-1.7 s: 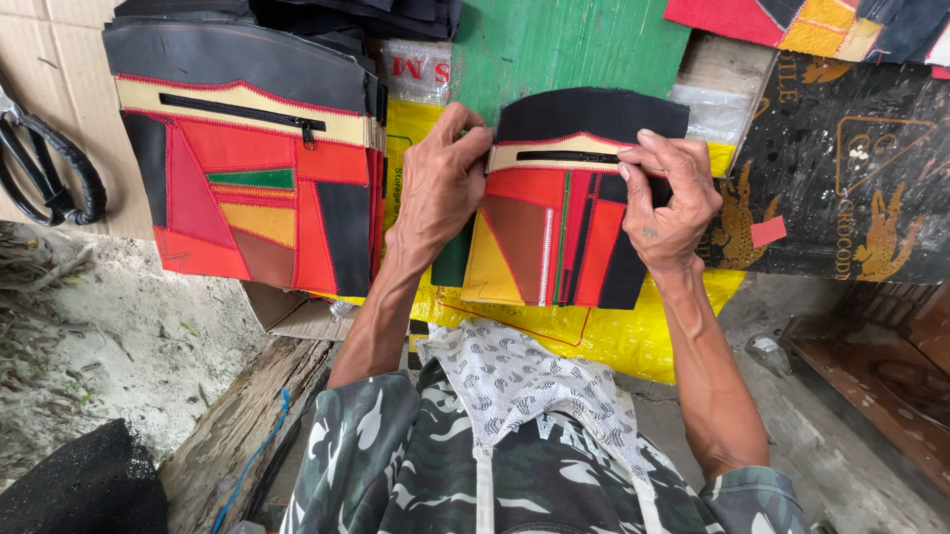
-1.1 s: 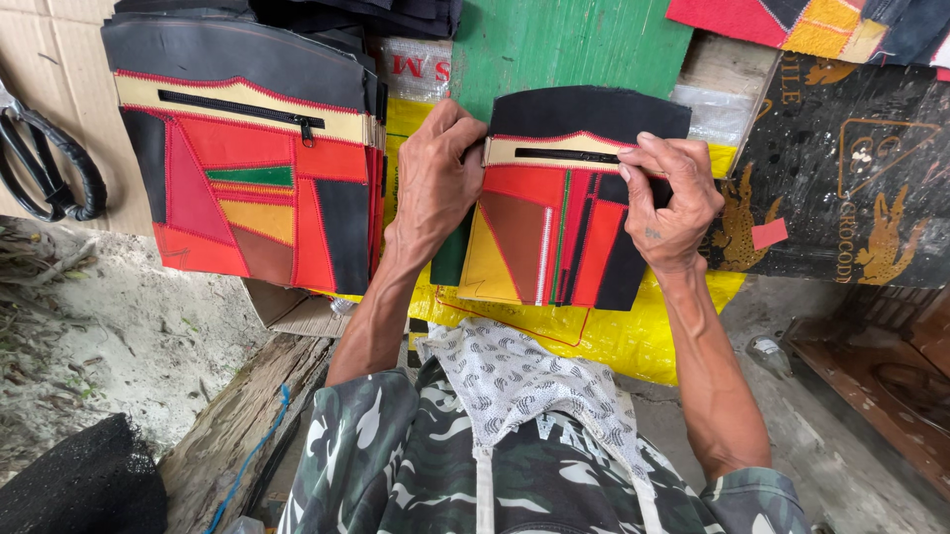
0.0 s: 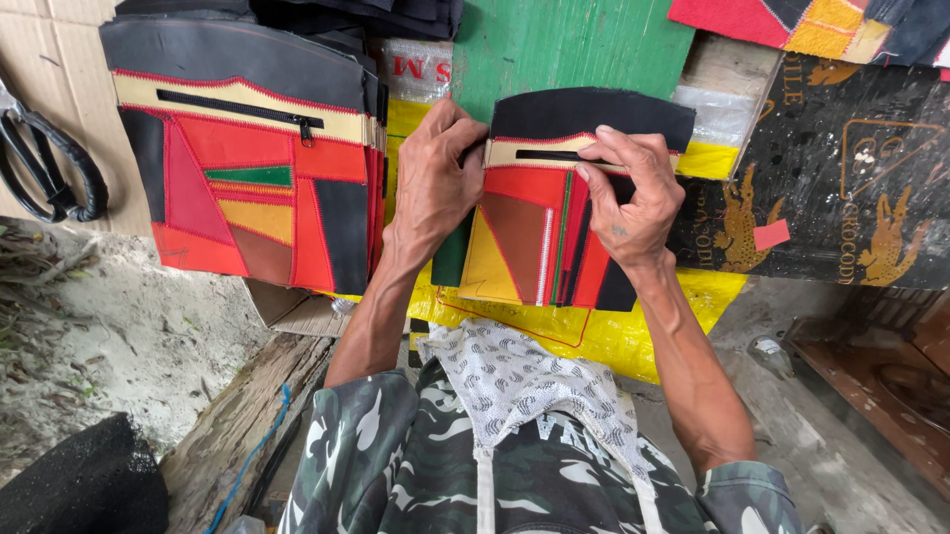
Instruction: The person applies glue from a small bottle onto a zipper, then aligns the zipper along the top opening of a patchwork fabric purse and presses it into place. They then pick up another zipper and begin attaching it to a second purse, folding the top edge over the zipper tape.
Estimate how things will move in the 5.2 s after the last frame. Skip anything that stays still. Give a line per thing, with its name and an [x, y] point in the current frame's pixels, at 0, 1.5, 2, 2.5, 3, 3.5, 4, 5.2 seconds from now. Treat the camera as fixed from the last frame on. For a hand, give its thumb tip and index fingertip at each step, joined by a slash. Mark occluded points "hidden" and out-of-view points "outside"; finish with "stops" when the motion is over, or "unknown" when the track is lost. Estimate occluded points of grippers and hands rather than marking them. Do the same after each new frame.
patchwork purse panel with yellow and brown corner: [568, 200] [558, 195] [556, 194] [558, 194] [552, 194] [541, 194] [537, 197] [564, 262]
left hand: [480, 144]/[485, 130] [477, 141]/[465, 141] [479, 139]/[465, 141] [482, 137]/[466, 139] [476, 136]/[462, 139] [467, 137]/[453, 137] [458, 137]/[447, 137] [514, 207]/[513, 190]
right hand: [581, 162]/[601, 130] [542, 158]/[556, 116] [534, 159]/[545, 115] [530, 156]/[546, 108] [520, 155]/[538, 101] [504, 154]/[528, 92] [499, 161]/[518, 93] [645, 217]/[712, 172]

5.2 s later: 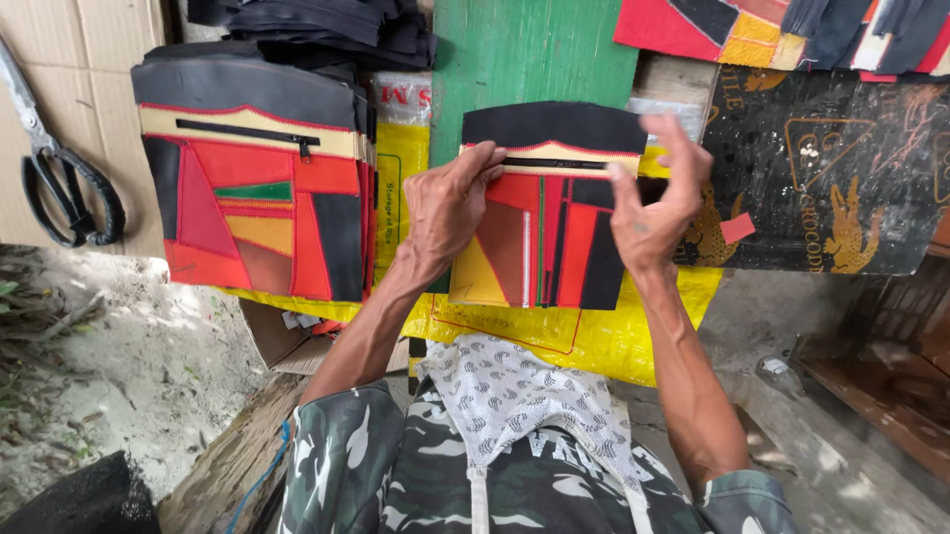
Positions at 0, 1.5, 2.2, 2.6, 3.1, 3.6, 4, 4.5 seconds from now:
patchwork purse panel with yellow and brown corner: [545, 208] [515, 211] [521, 220] [521, 220] [521, 220] [515, 224] [520, 240] [533, 234]
left hand: [497, 165]/[495, 148] [446, 159]/[447, 140] [559, 182]/[571, 175] [418, 8]/[413, 18] [409, 142]/[416, 72] [447, 158]/[421, 104] [454, 175]/[447, 143] [407, 281]/[412, 277]
right hand: [613, 169]/[662, 115] [587, 163]/[624, 110] [620, 193]/[647, 151] [640, 179]/[665, 144] [640, 171]/[663, 123] [611, 167]/[638, 106] [606, 171]/[629, 107] [695, 277]/[711, 265]

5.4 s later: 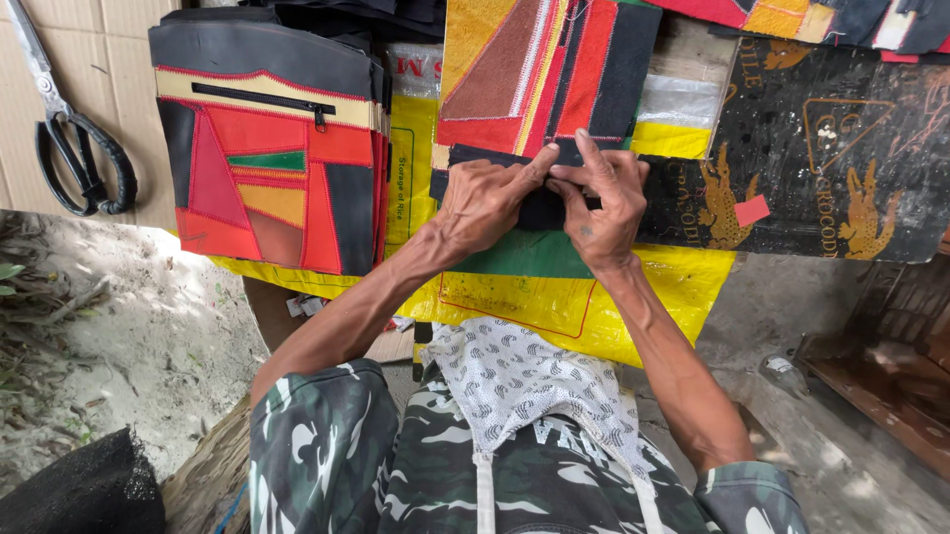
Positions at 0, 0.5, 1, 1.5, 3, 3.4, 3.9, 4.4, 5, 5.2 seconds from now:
patchwork purse panel with yellow and brown corner: [542, 101] [543, 108] [537, 104] [535, 99] [524, 91] [522, 80] [536, 98] [521, 100] [527, 109] [518, 110]
stack of patchwork purse panels: [272, 148] [272, 148] [272, 148] [268, 141] [251, 143] stops
left hand: [515, 194]/[551, 146] [465, 173]/[486, 135] [458, 158]/[455, 145] [375, 122]/[384, 74] [436, 149]/[445, 128] [436, 140]/[435, 125] [528, 150]/[513, 110] [440, 131]/[432, 95] [490, 173]/[480, 116] [444, 159]/[433, 96]
right hand: [552, 177]/[576, 131] [572, 181]/[594, 147] [577, 179]/[599, 148] [572, 176]/[595, 143] [562, 164]/[580, 138] [563, 159]/[579, 139] [547, 155]/[581, 118] [572, 159]/[587, 124] [556, 181]/[588, 126] [566, 182]/[591, 134]

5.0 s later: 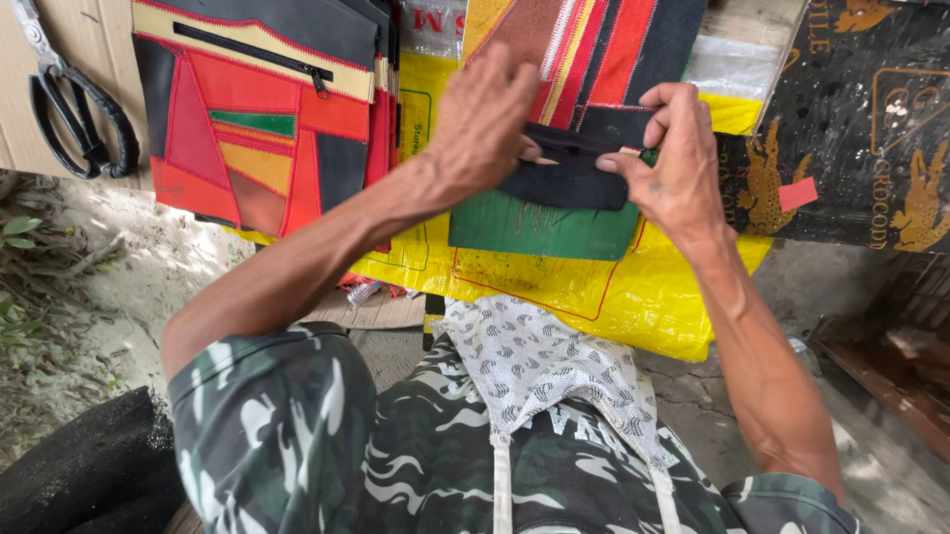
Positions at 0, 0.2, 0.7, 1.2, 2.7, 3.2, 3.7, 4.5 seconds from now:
patchwork purse panel with yellow and brown corner: [579, 82] [569, 83] [551, 82] [523, 134] [259, 113] [259, 113] [259, 113] [270, 178]
stack of patchwork purse panels: [264, 113] [264, 113] [264, 113] [264, 113] [281, 116] [308, 109] [271, 116] [265, 176]
black-handled scissors: [56, 71] [56, 71] [56, 71] [56, 71] [53, 39] hidden hidden hidden
left hand: [528, 152]/[521, 87] [478, 135]/[470, 63] [462, 108]/[458, 72] [472, 178]/[463, 150] [68, 87]/[49, 86] unknown
right hand: [602, 163]/[646, 103] [613, 164]/[648, 113] [595, 159]/[632, 111] [605, 105]/outside [359, 117]/[363, 89] [357, 117]/[377, 71] [346, 107]/[351, 72] [311, 183]/[314, 139]

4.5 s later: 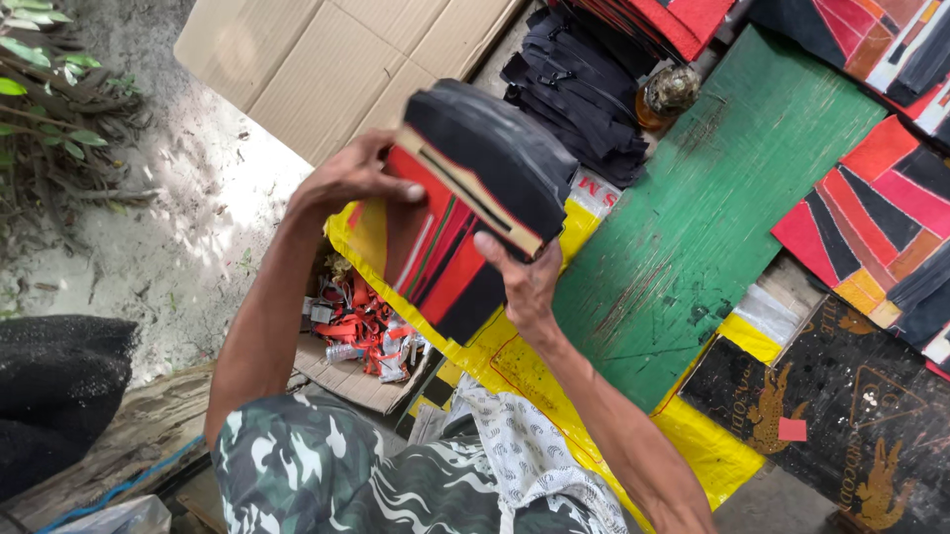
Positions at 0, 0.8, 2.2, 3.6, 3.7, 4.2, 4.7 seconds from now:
patchwork purse panel with yellow and brown corner: [453, 223] [345, 103] [442, 99] stops
stack of patchwork purse panels: [457, 220] [353, 108] [453, 103] stops
black zipper: hidden hidden outside [794, 292] [758, 298] [753, 289] [771, 272]
left hand: [411, 199]/[416, 148] [284, 116]/[311, 101] [779, 263]/[812, 236] [791, 317]/[813, 297] [746, 312]/[756, 305] [763, 290]/[758, 273] [760, 284]/[792, 275]
right hand: [478, 241]/[492, 215] [580, 238]/[634, 181] outside [861, 304]/[867, 297] [829, 306]/[848, 301] [772, 300]/[795, 291] [797, 289]/[838, 274]

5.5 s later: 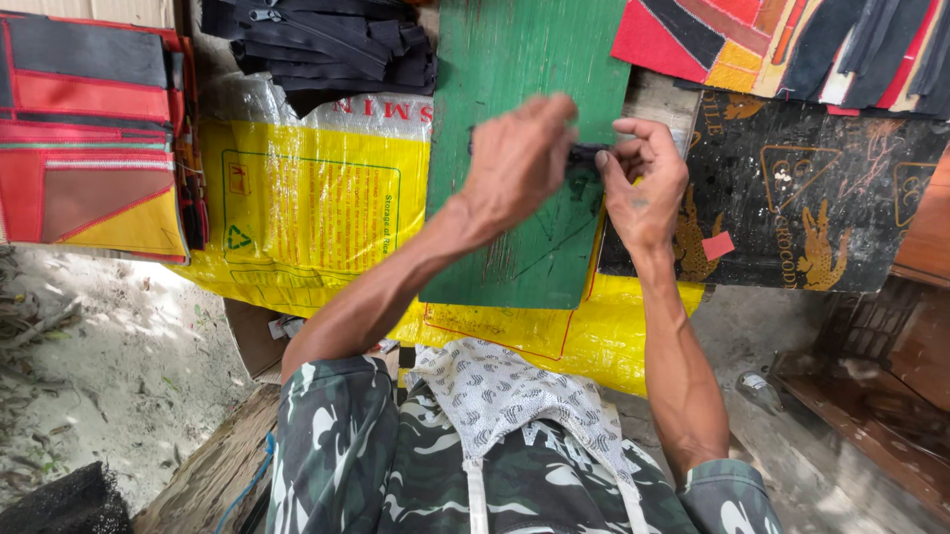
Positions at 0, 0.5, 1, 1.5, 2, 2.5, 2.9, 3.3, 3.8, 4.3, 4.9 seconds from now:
black zipper: [549, 151] [521, 153] [516, 149] [523, 152] [533, 153] [533, 153] [533, 153] [533, 153] [533, 153] [533, 153] hidden
patchwork purse panel with red and black rays: [712, 39] [712, 39] [712, 39] [712, 39] [712, 39] [747, 12] [806, 111] [557, 291] [524, 260] [533, 230] [554, 154]
left hand: [561, 130]/[557, 114] [484, 137]/[475, 112] [477, 122]/[479, 101] [506, 150]/[516, 125] [523, 134]/[523, 122] [657, 72]/[673, 33] [548, 150]/[570, 123] [491, 284]/[489, 260] [482, 240]/[466, 239] [489, 221]/[478, 218] [513, 157]/[502, 144]
right hand: [598, 153]/[615, 128] [587, 158]/[598, 130] [565, 153]/[576, 119] [571, 155]/[580, 128] [702, 134]/[690, 139] [657, 175]/[654, 184] [843, 225]/[797, 174] [596, 287]/[605, 246] [595, 233]/[610, 209] [601, 212]/[613, 193] [634, 135]/[655, 114]

